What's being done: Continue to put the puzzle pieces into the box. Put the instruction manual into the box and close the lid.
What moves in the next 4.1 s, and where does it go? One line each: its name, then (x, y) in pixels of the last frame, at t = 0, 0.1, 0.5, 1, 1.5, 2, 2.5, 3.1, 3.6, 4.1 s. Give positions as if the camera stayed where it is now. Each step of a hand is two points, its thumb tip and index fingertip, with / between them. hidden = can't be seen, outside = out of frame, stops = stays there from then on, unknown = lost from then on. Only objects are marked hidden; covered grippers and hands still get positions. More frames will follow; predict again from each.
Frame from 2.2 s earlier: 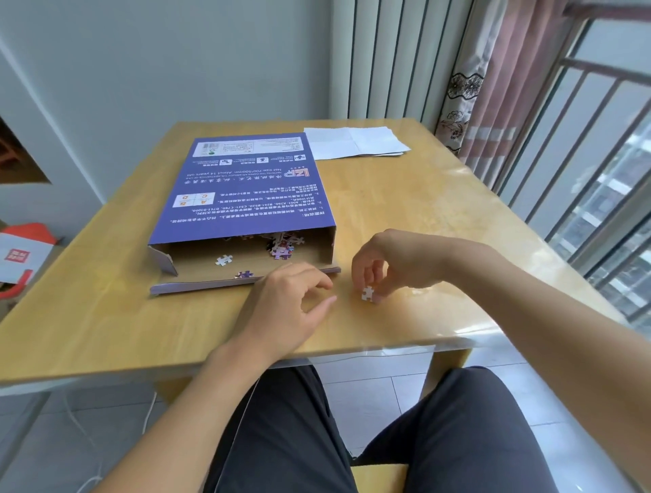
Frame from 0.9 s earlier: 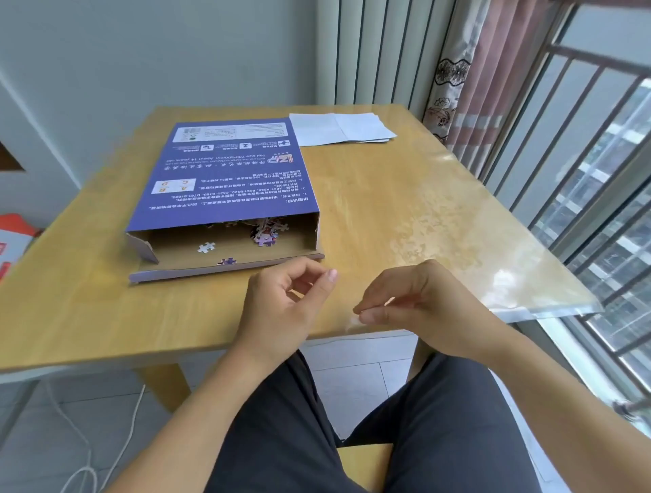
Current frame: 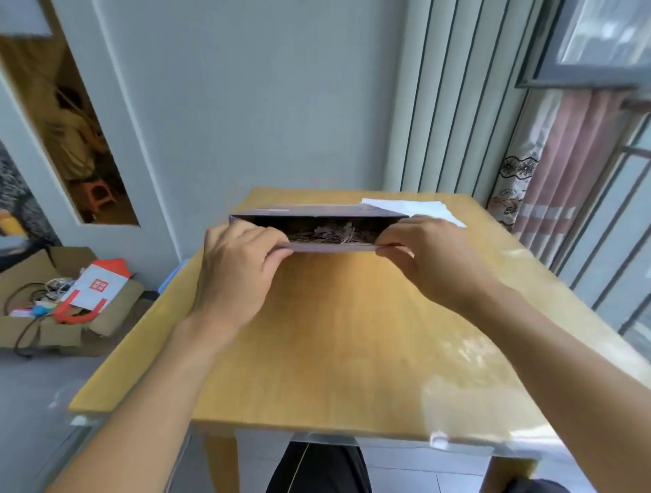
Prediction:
purple jigsaw puzzle box: (317, 226) (329, 186) (331, 158) (326, 227) (313, 230) stops
folded instruction sheets with dinosaur picture: (419, 209) (419, 209) (419, 209) (419, 209) (419, 209) (413, 199) (450, 177) (404, 317) (356, 322) (422, 347)
left hand: (288, 248)/(284, 247) (282, 169)/(279, 169) (275, 66)/(266, 61) (296, 281)/(280, 273) (401, 207)/(392, 203) (395, 212)/(389, 204) (427, 172)/(423, 191) (361, 272)/(366, 264) (292, 280)/(289, 297) (327, 299)/(327, 292)
right hand: (382, 247)/(382, 250) (390, 166)/(387, 171) (398, 58)/(397, 60) (391, 228)/(397, 234) (408, 231)/(421, 206) (449, 213)/(444, 215) (487, 204)/(473, 203) (440, 270)/(435, 260) (395, 301)/(387, 291) (444, 321)/(436, 321)

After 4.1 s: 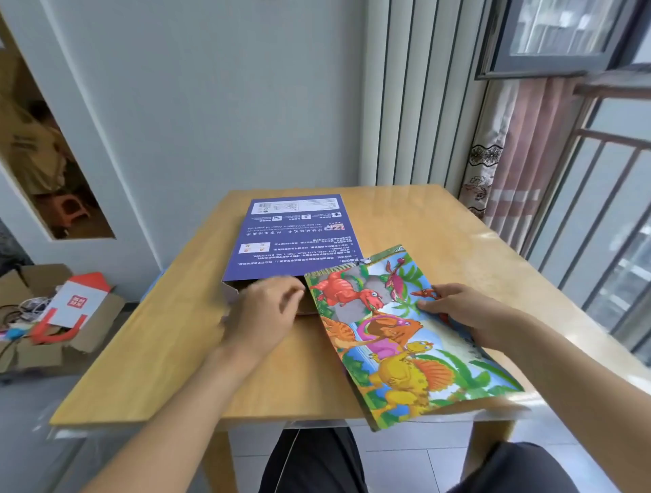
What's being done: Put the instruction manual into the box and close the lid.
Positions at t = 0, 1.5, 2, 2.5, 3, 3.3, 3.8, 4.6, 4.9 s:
purple jigsaw puzzle box: (293, 238) (310, 234) stops
folded instruction sheets with dinosaur picture: (397, 333) (370, 343) (355, 319) (341, 318) (333, 304) (335, 303) (331, 285) (350, 286) (346, 291)
left hand: (303, 296)/(303, 289) (274, 285)/(272, 265) (268, 283)/(269, 269) (298, 294)/(275, 289) (288, 303)/(268, 287) (292, 308)/(264, 288) (301, 295)/(276, 278) (299, 264)/(273, 258) (273, 289)/(278, 254)
right hand: (415, 307)/(409, 308) (397, 308)/(390, 312) (381, 305)/(379, 301) (371, 289)/(369, 283) (374, 293)/(360, 276) (362, 277)/(362, 275) (375, 282)/(376, 267) (374, 299)/(367, 279) (374, 307)/(369, 294)

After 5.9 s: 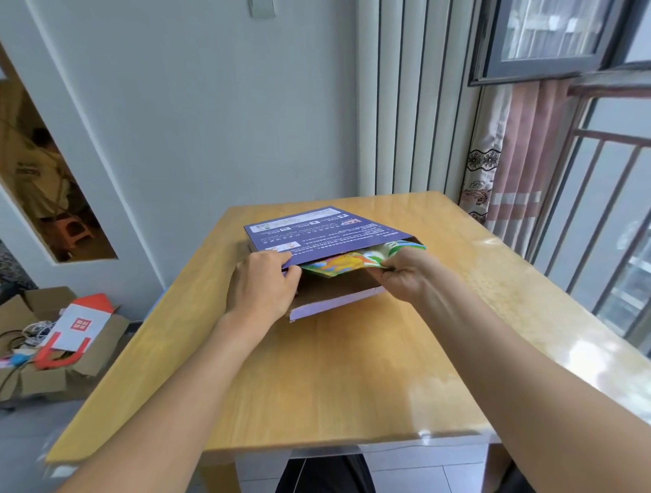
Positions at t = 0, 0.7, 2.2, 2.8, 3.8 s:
purple jigsaw puzzle box: (318, 240) (322, 250) (347, 226) (374, 161) (394, 194)
folded instruction sheets with dinosaur picture: (358, 260) (374, 279) (369, 219) (415, 41) (388, 52)
left hand: (286, 263)/(284, 267) (302, 278)/(297, 276) (334, 221)/(321, 242) (363, 139)/(329, 98) (346, 101)/(309, 78)
right hand: (382, 263)/(370, 253) (392, 290)/(388, 282) (363, 206)/(364, 219) (416, 108)/(410, 98) (430, 50)/(427, 75)

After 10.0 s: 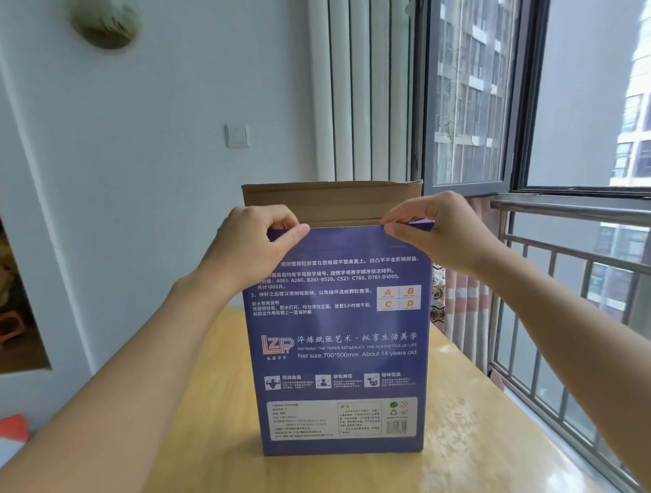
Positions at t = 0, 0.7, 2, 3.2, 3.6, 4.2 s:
left hand: (306, 224)/(297, 236) (265, 225)/(241, 199) (283, 227)/(265, 215) (272, 229)/(268, 231) (274, 223)/(269, 227) (246, 241)/(250, 253)
right hand: (390, 227)/(384, 226) (394, 219)/(413, 193) (383, 220)/(394, 213) (389, 221)/(396, 225) (392, 223)/(395, 231) (411, 220)/(410, 233)

